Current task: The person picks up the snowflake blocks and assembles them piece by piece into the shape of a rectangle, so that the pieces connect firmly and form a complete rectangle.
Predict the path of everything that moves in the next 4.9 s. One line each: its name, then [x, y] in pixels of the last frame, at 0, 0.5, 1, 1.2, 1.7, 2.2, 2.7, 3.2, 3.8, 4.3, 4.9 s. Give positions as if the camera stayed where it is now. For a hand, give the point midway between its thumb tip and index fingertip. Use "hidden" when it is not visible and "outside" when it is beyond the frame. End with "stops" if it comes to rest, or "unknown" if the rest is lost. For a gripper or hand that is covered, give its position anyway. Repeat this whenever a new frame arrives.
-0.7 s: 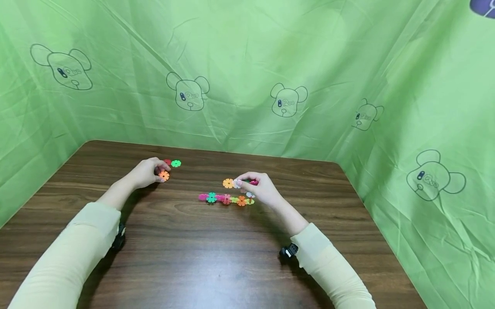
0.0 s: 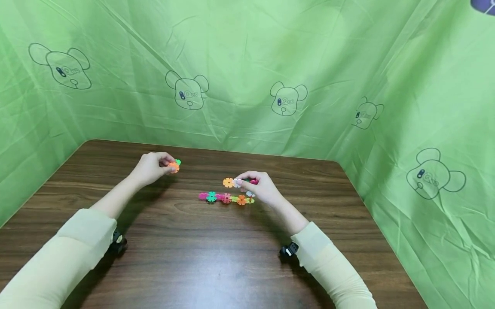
orange snowflake block: [174, 167] [200, 172] [215, 177] [218, 178] [220, 181] [223, 182] [225, 184] [224, 182] stops
left hand: [172, 166] [197, 172] [213, 178] [215, 179] [218, 183] [220, 183] [221, 185] [221, 184] [219, 183] [193, 170] [147, 163]

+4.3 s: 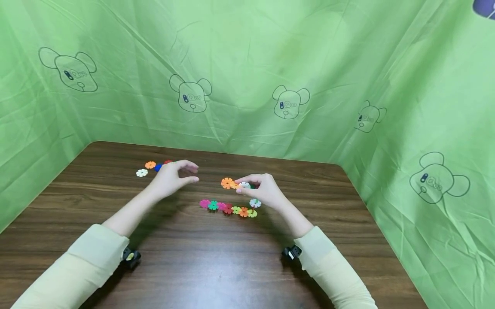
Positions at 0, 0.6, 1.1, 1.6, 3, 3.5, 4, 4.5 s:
white snowflake block: [142, 173] [142, 173] [142, 172] [142, 174] [185, 173] [202, 179] [214, 184] [218, 187]
left hand: [196, 174] [150, 166] [140, 169] [142, 174] [184, 171] [200, 176] [211, 182] [215, 184]
right hand: [235, 187] [237, 187] [236, 187] [237, 187] [235, 187] [231, 191] [229, 192] [226, 194]

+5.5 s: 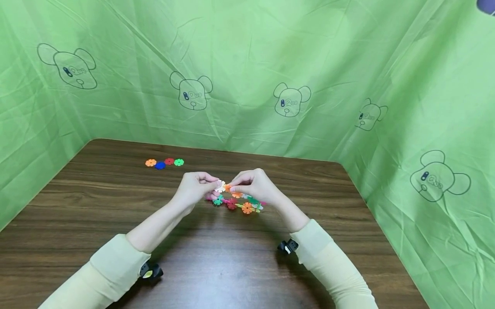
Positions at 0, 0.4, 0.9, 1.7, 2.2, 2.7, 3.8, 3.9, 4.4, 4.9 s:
orange snowflake block: [228, 187] [227, 186] [231, 182] [239, 180] stops
white snowflake block: [220, 186] [220, 185] [224, 180] [231, 176] stops
orange snowflake block: [151, 162] [151, 162] [151, 162] [151, 162] [152, 166] [149, 174] [178, 170] [184, 169] [212, 172] [223, 175]
left hand: [218, 183] [218, 182] [195, 166] [153, 164] [150, 168] [150, 172] [177, 169] [183, 168] [208, 170] [220, 174]
right hand: [227, 190] [226, 189] [231, 184] [237, 179] stops

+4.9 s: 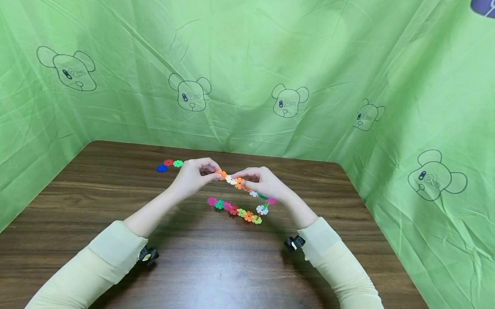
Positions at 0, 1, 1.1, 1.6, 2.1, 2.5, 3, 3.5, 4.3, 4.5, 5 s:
multicolored snowflake block assembly: [248, 215] [252, 219] [252, 218] [251, 221] [245, 228] [234, 234] [220, 230] [221, 230] [212, 234] [212, 234] [209, 237]
orange snowflake block: [239, 183] [241, 183] [242, 183] [241, 181] [246, 183] [247, 190] [249, 194] [249, 198] [247, 202] [248, 202] [247, 206]
white snowflake block: [230, 179] [232, 182] [232, 182] [231, 180] [240, 177] [245, 182] [249, 185] [249, 189] [247, 194] stops
orange snowflake block: [221, 175] [225, 178] [225, 178] [226, 175] [234, 171] [240, 174] [247, 177] [247, 181] [247, 186] stops
left hand: [218, 174] [224, 177] [224, 178] [223, 174] [190, 161] [169, 163] [160, 169] [158, 171] [160, 172] [160, 171] [165, 166]
right hand: [236, 181] [232, 185] [232, 185] [230, 183] [238, 179] [243, 180] [247, 181] [246, 184] [245, 191] stops

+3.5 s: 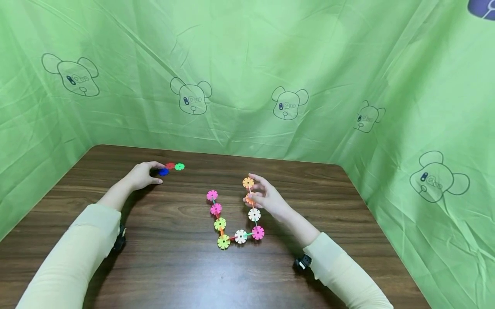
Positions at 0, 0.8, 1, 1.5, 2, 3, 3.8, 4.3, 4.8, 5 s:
multicolored snowflake block assembly: [222, 233] [214, 237] [214, 236] [210, 239] [210, 240] [205, 233] [203, 231] [204, 237] stops
orange snowflake block: [250, 200] [248, 204] [249, 204] [248, 208] [246, 207] [243, 203] [240, 201] [242, 205] stops
white snowflake block: [250, 191] [248, 197] [249, 197] [248, 200] [246, 197] [243, 194] [240, 192] [241, 196] stops
blue snowflake block: [164, 173] [165, 175] [164, 174] [169, 170] [189, 168] [227, 182] [232, 180] [234, 186] stops
left hand: [160, 174] [162, 175] [162, 174] [167, 169] [187, 167] [224, 183] [231, 184] [233, 187] [231, 186] [223, 181]

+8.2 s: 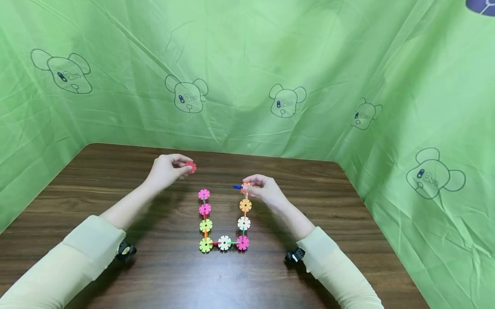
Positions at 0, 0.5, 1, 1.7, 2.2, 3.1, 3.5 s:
red snowflake block: [191, 167] [214, 178] [227, 181] [230, 186] stops
left hand: [190, 166] [212, 177] [224, 180] [227, 184] [227, 184] [200, 166] [186, 164]

